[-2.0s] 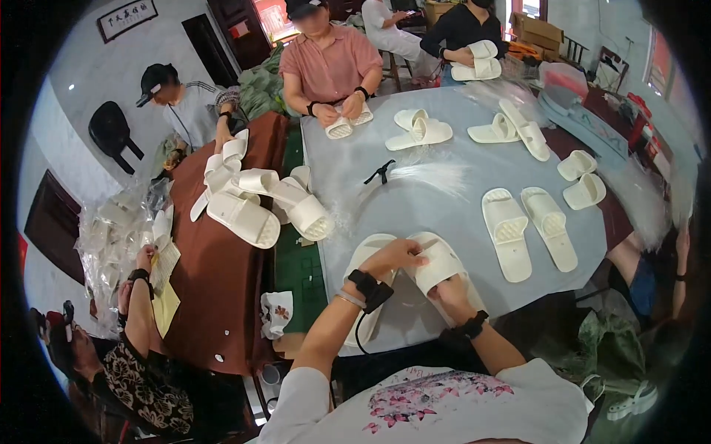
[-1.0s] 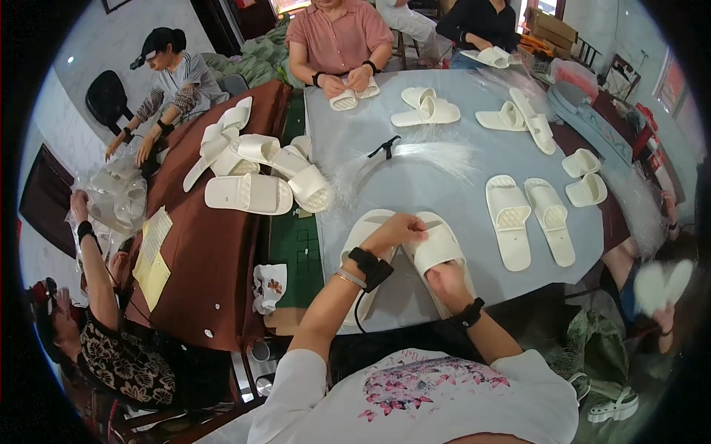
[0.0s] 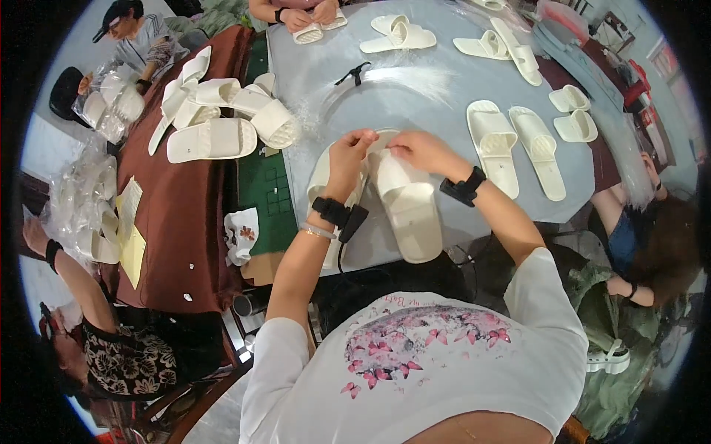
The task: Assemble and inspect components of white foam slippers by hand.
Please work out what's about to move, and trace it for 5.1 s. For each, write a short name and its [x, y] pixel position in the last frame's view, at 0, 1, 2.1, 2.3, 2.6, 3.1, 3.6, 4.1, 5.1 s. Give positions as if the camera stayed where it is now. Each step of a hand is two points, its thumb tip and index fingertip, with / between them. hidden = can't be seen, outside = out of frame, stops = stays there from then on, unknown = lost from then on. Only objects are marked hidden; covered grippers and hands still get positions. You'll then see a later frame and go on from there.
white foam slipper: [328, 186] [328, 186] [328, 186] [328, 186] [328, 186] [328, 186] [328, 186] [328, 186] [318, 210]
white foam slipper: [407, 200] [379, 214] [379, 214] [379, 214] [379, 214] [379, 214] [379, 214] [370, 201] [382, 205]
thin clear plastic tie: [382, 142] [351, 150] [350, 154] [350, 152] [351, 153] [352, 152] [353, 156] hidden hidden
left hand: [374, 136]/[374, 138] [340, 154]/[341, 148] [339, 155]/[344, 150] [341, 155]/[346, 151] [343, 156]/[348, 154] [347, 156]/[351, 154] [349, 159]/[351, 158] [339, 274]/[397, 249] [237, 305]/[254, 287]
right hand: [394, 149]/[390, 144] [363, 151]/[356, 149] [363, 155]/[357, 152] [360, 159]/[358, 155] [359, 159]/[360, 156] [359, 158]/[360, 156] [358, 160]/[358, 158] [362, 156]/[363, 156] [344, 179]/[338, 153]

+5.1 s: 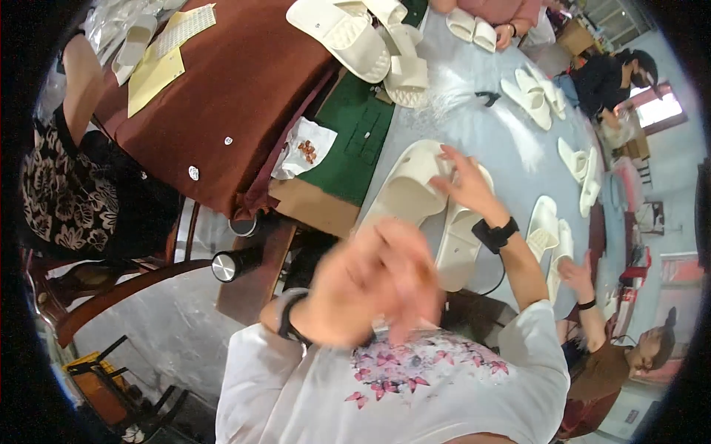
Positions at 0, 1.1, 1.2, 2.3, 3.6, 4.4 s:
white foam slipper: [409, 189] [542, 233] stops
white foam slipper: [463, 228] [563, 247] stops
white foam slipper: [339, 38] [325, 34] [336, 34] [387, 26] [398, 241] [398, 241]
white foam slipper: [388, 13] [388, 13] [388, 13] [414, 45] [428, 206] [428, 206]
left hand: [411, 276]/[418, 257] [379, 46]/[358, 25] [382, 28]/[360, 11] outside [582, 287]/[563, 313] unknown
right hand: [438, 178]/[447, 153] [473, 436]/outside [552, 410]/[555, 415] unknown

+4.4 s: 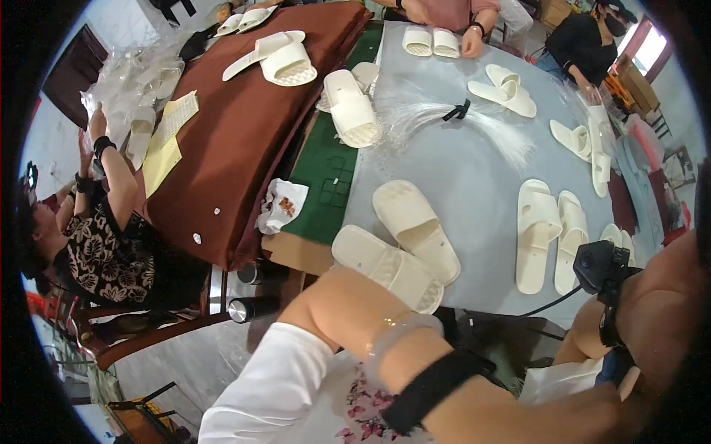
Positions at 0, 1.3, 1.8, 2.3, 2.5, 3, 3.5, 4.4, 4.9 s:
white foam slipper: [535, 233] [535, 233] [535, 233] [535, 233] [535, 233] [535, 233] [535, 233] [535, 233] [582, 215]
white foam slipper: [570, 239] [570, 239] [570, 239] [570, 239] [570, 239] [570, 239] [570, 239] [570, 239] [603, 232]
white foam slipper: [389, 268] [365, 263] [366, 217] [411, 223] [409, 236] [388, 207] [393, 214] [422, 221] [422, 221]
white foam slipper: [417, 230] [447, 210] [466, 223] [448, 249] [460, 261] [458, 222] stops

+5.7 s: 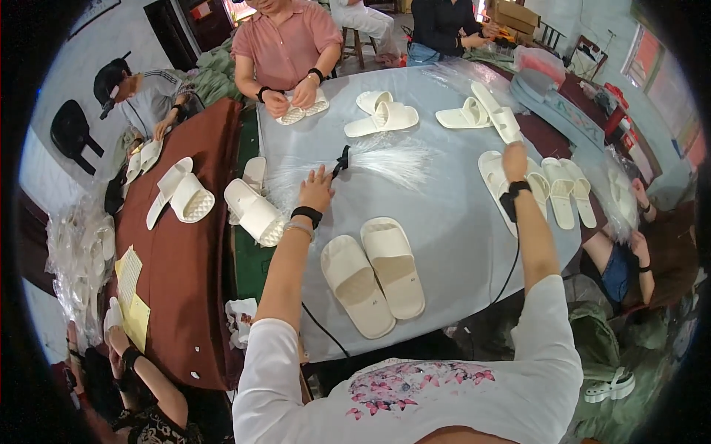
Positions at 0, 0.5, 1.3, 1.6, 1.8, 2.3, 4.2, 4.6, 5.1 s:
white foam slipper: [579, 191] [578, 183] [575, 207] [575, 207] [575, 207] [575, 207] [575, 207] hidden hidden
white foam slipper: [392, 266] [392, 266] [392, 266] [392, 266] [392, 266] [392, 266] [394, 273] [394, 274] [388, 293]
left hand: [332, 189]/[332, 174] [335, 188]/[333, 174] [265, 315]/[278, 300] [340, 319]/[352, 312] [366, 313]/[381, 309] [357, 277]/[369, 278] [384, 222]/[380, 220] [389, 252]/[384, 243] [362, 227]/[359, 221]
right hand: [509, 147]/[512, 146] [586, 164]/[585, 167] [446, 312]/[443, 313] [488, 272]/[484, 273] [493, 252]/[490, 255] [344, 229]/[348, 227] [403, 280]/[396, 278] [390, 266]/[386, 256] [404, 275]/[396, 273]

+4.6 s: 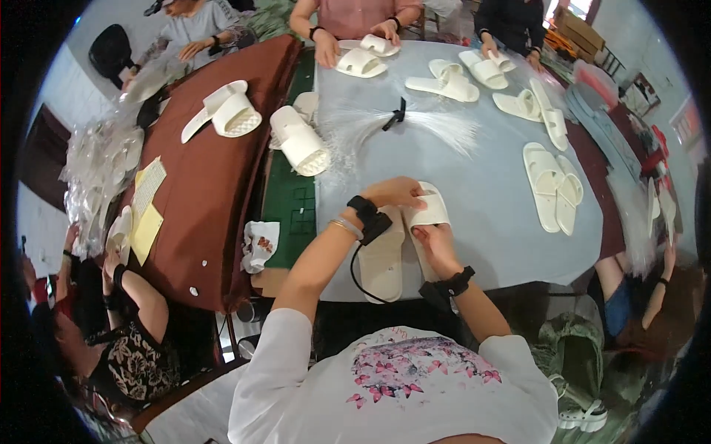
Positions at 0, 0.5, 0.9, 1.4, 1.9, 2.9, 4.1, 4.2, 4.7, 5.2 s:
thin clear plastic tie: hidden hidden [395, 189] [394, 182] [398, 188] [412, 188] [405, 189] stops
left hand: [424, 207]/[420, 199] [405, 176]/[402, 171] [394, 182]/[394, 177] [376, 180]/[382, 171] [388, 188]/[392, 181] [407, 191]/[408, 183] [399, 190]/[403, 187] [397, 189]/[402, 188] [396, 187]/[403, 191] [402, 192]/[404, 195]
right hand: [422, 222]/[420, 212] [436, 231]/[428, 228] [403, 191]/[400, 188] [415, 190]/[409, 186] [411, 194]/[406, 192] [420, 191]/[415, 187] [409, 197]/[407, 194] stops

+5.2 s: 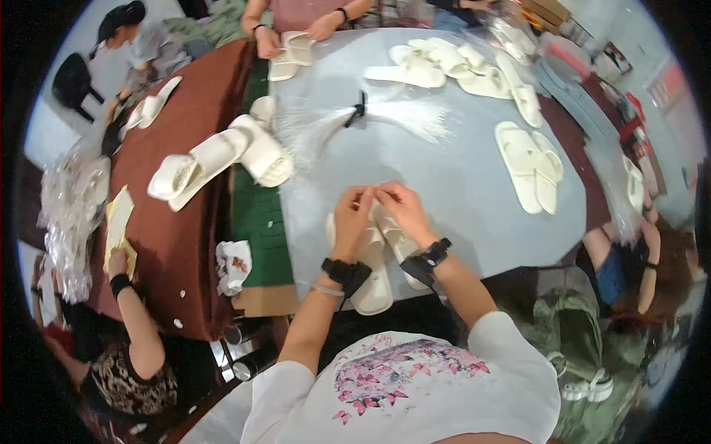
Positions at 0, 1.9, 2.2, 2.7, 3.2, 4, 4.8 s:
white foam slipper: [402, 242] [512, 176] [518, 181] stops
white foam slipper: [173, 178] [175, 177] [170, 180] [354, 195] [390, 225] [391, 215] [386, 222]
white foam slipper: [213, 159] [213, 159] [206, 171] [292, 197] [324, 166] [339, 219] [343, 229]
left hand: [368, 193]/[371, 194] [184, 179]/[155, 177] [173, 174]/[150, 172] [336, 226]/[324, 204] [341, 194]/[336, 179] [384, 240]/[364, 214] [318, 178]/[321, 162]
right hand: [379, 194]/[377, 192] [534, 172]/[534, 163] [442, 202]/[435, 196] [372, 218]/[370, 196] [419, 219]/[438, 203] [400, 211]/[400, 180] [350, 176]/[352, 171]

